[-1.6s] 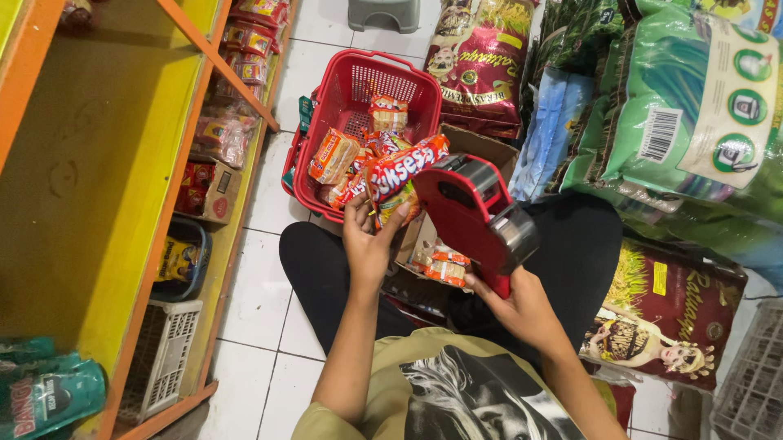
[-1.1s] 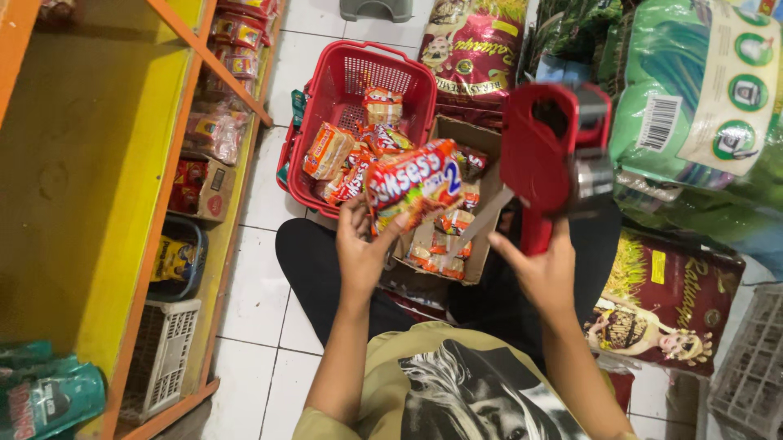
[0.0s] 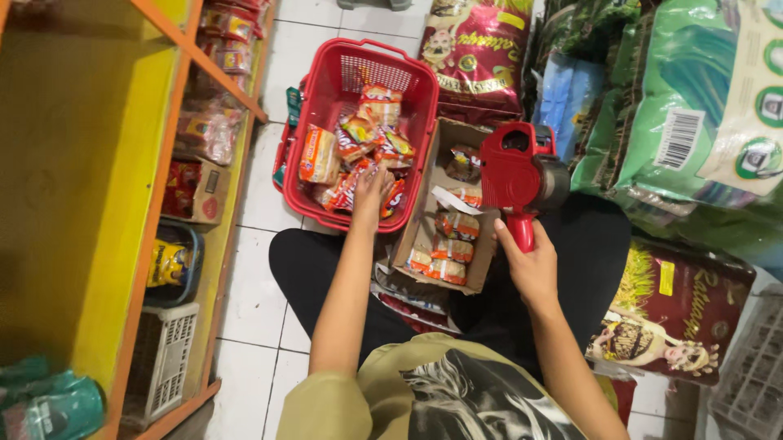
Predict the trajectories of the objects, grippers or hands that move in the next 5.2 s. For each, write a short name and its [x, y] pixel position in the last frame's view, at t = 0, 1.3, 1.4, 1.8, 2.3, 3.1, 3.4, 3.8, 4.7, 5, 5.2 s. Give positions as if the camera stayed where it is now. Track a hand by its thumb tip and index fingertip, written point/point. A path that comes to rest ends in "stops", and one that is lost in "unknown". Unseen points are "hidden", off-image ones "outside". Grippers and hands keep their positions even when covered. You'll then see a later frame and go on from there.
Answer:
red price label gun: [519, 174] [512, 132] [500, 144] [508, 159] [576, 181] [477, 236] [487, 249] [543, 163] [515, 182] [522, 183] [526, 160]
orange Sukses's noodle packet: [458, 225] [462, 219] [465, 227] [478, 257] [444, 230] [412, 210] [407, 205] [451, 227] [407, 202] [387, 134] [412, 136]
left hand: [379, 169]/[380, 165] [417, 239]/[419, 225] [418, 247]/[421, 231] [424, 252]/[433, 242] [424, 246]/[407, 226] [414, 227]/[378, 213] [405, 224]/[370, 212] [441, 243]/[404, 220] [401, 217]/[393, 216] [392, 157]/[379, 163] [419, 183]/[404, 170]
right hand: [498, 225]/[504, 222] [496, 183]/[508, 180] [496, 196]/[502, 186] [501, 237]/[503, 200] [534, 247]/[544, 231] [477, 297]/[485, 278] [495, 308]/[500, 290] [482, 253]/[532, 224] [502, 228]/[500, 225] [508, 229]/[505, 225] [517, 208]/[515, 202]

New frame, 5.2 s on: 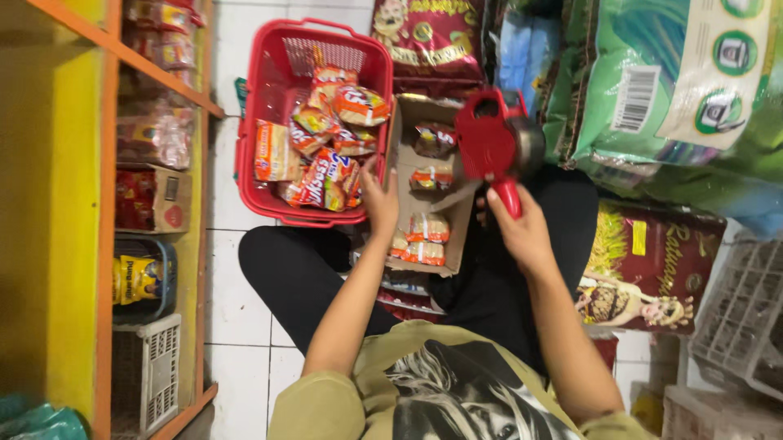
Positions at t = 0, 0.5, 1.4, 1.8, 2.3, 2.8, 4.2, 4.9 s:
red price label gun: [495, 143] [503, 116] [492, 184] [454, 227] [456, 241] [516, 143] [504, 114] [537, 98]
orange Sukses's noodle packet: [431, 178] [448, 177] [407, 199] [386, 203] [380, 201] [419, 216] [325, 102] [325, 102]
orange Sukses's noodle packet: [434, 139] [434, 139] [434, 139] [434, 139] [434, 139] [434, 139] [434, 139] [443, 172]
left hand: [392, 173]/[376, 161] [434, 190]/[438, 164] [385, 218]/[379, 208] [381, 225]/[372, 215] [368, 223]/[358, 214] [397, 241]/[384, 221] [436, 183]/[437, 161] [442, 192]/[435, 166]
right hand: [490, 194]/[488, 188] [499, 167]/[494, 162] [491, 247]/[490, 234] [465, 289]/[469, 277] [466, 307]/[474, 286] [458, 249]/[513, 200] [504, 169]/[500, 159] [539, 147]/[513, 139]

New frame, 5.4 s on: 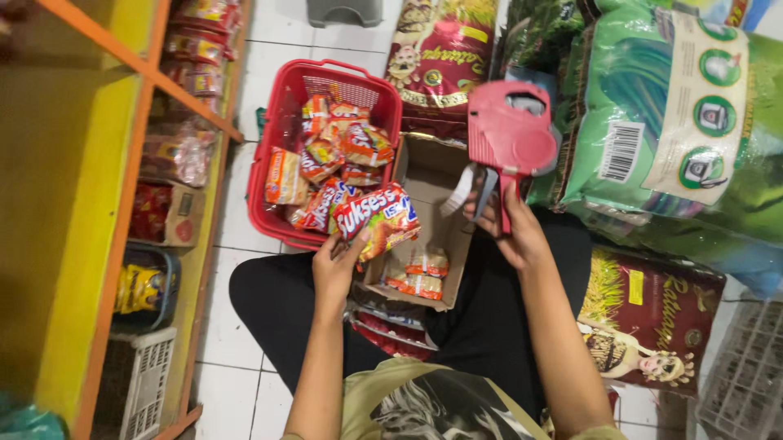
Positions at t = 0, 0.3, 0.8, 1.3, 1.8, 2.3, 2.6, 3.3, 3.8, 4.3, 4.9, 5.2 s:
red price label gun: [511, 132] [499, 197] [433, 256] [415, 259] [444, 264] [465, 193] [448, 198] [471, 165] [487, 134] [491, 137] [477, 257] [427, 279]
orange Sukses's noodle packet: [377, 221] [373, 221] [355, 217] [345, 214] [332, 225] [386, 272] [396, 269] [331, 197] [332, 217] stops
orange Sukses's noodle packet: [427, 264] [427, 264] [427, 264] [427, 264] [427, 264] [427, 264] [427, 264] [427, 264] [436, 243] [420, 247] [358, 242] [345, 248]
left hand: [363, 235]/[356, 232] [358, 243]/[349, 229] [355, 246]/[331, 224] [347, 245]/[322, 224] [328, 250]/[303, 230] [387, 287]/[359, 248] [401, 274]/[375, 251] [355, 214]/[317, 198] [436, 261]/[438, 234] [399, 254]/[394, 239] [337, 258]/[339, 240] [336, 265]/[336, 246]
right hand: [513, 183]/[482, 181] [486, 250]/[466, 242] [429, 322]/[436, 305] [416, 323]/[427, 308] [438, 329]/[445, 312] [420, 281]/[447, 240] [429, 276]/[445, 256] [471, 228]/[472, 222] [487, 192]/[483, 184] [488, 192]/[479, 184] [453, 312]/[455, 297] [424, 335]/[426, 320]

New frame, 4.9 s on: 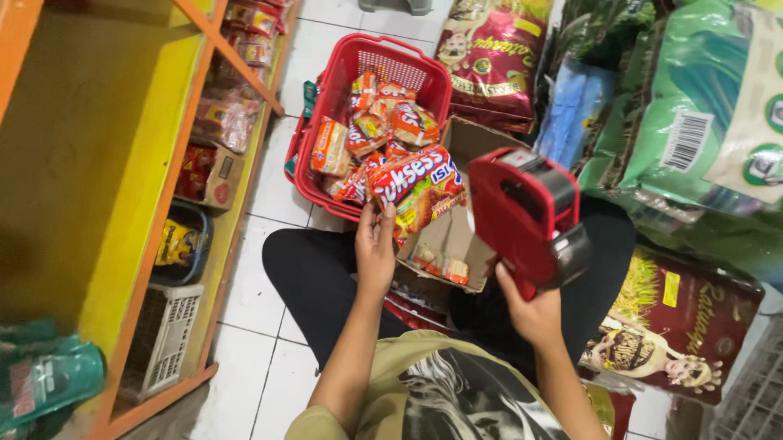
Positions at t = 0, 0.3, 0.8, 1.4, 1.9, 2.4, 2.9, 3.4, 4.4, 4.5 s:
red price label gun: [529, 218] [475, 236] [469, 237] [559, 169] [522, 183] [533, 184] [523, 140] [525, 145] [520, 162] [531, 172]
orange Sukses's noodle packet: [417, 189] [408, 189] [401, 191] [458, 238] [435, 237] [345, 146] [346, 171] stops
orange Sukses's noodle packet: [455, 271] [455, 271] [455, 271] [455, 271] [455, 271] [455, 271] [459, 246] [455, 236] [441, 235] [438, 229]
left hand: [389, 208]/[391, 193] [390, 212]/[391, 195] [383, 210]/[384, 196] [410, 235]/[419, 212] [428, 233]/[425, 218] [345, 174]/[336, 167] [454, 253]/[460, 226] [442, 242]/[443, 237] [427, 253]/[417, 226] [422, 236]/[414, 217]
right hand: [499, 269]/[501, 256] [468, 289]/[470, 277] [467, 296]/[466, 285] [505, 244]/[519, 225] [484, 252]/[492, 235] [499, 244]/[500, 232] [500, 194]/[510, 193] [499, 198]/[506, 197] [485, 229]/[496, 212] [497, 231]/[500, 219]

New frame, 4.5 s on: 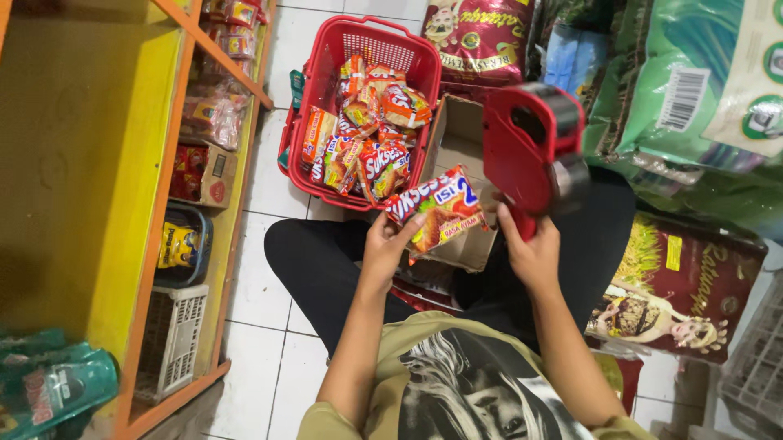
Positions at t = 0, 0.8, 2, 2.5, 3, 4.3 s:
red price label gun: [532, 149] [470, 221] [515, 172] [524, 173] [527, 122] [510, 147]
orange Sukses's noodle packet: [438, 211] [398, 183] [436, 230] [362, 93] [358, 78] [358, 78]
orange Sukses's noodle packet: [425, 241] [425, 241] [425, 241] [425, 241] [439, 231] [461, 227]
left hand: [422, 220]/[414, 201] [408, 200]/[384, 181] [443, 225]/[437, 209] [377, 151]/[378, 139] [441, 223]/[451, 210] [432, 235]/[424, 214]
right hand: [498, 212]/[502, 200] [470, 274]/[474, 263] [484, 239]/[497, 219] [498, 235]/[503, 223] [508, 182]/[516, 175] [495, 213]/[502, 196]

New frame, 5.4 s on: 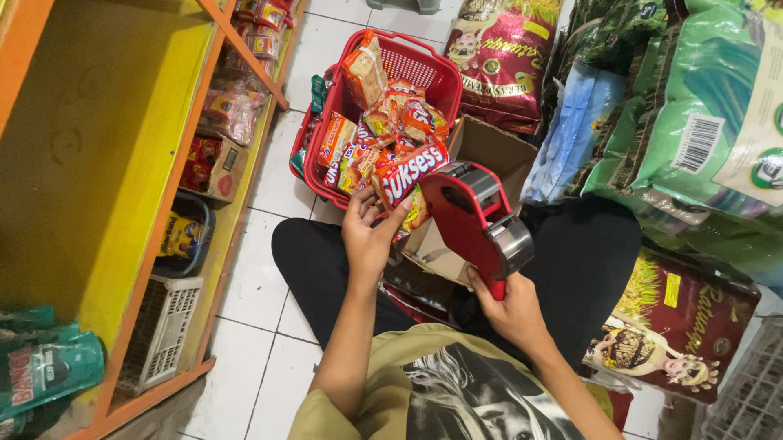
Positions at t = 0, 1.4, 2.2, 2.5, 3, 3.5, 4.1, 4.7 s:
red price label gun: [477, 222] [635, 255] [678, 288] stops
open cardboard box: [467, 202] [467, 202] [467, 202] [467, 202] [467, 202] [473, 195] [481, 216] [481, 224]
orange Sukses's noodle packet: [410, 181] [568, 252] [552, 259] [466, 208] [398, 72] stops
left hand: [407, 204]/[384, 186] [502, 253]/[492, 232] [498, 270]/[488, 239] [389, 226]/[398, 216] [352, 234]/[360, 225] [418, 237]/[414, 220] [419, 250]/[421, 231] [396, 250]/[396, 233]
right hand: [472, 275]/[477, 262] [641, 291]/[657, 286] [535, 262]/[558, 231] [479, 200]/[482, 201] [421, 190]/[419, 185] [460, 233]/[480, 202] [458, 231]/[479, 199] [484, 264]/[498, 228]

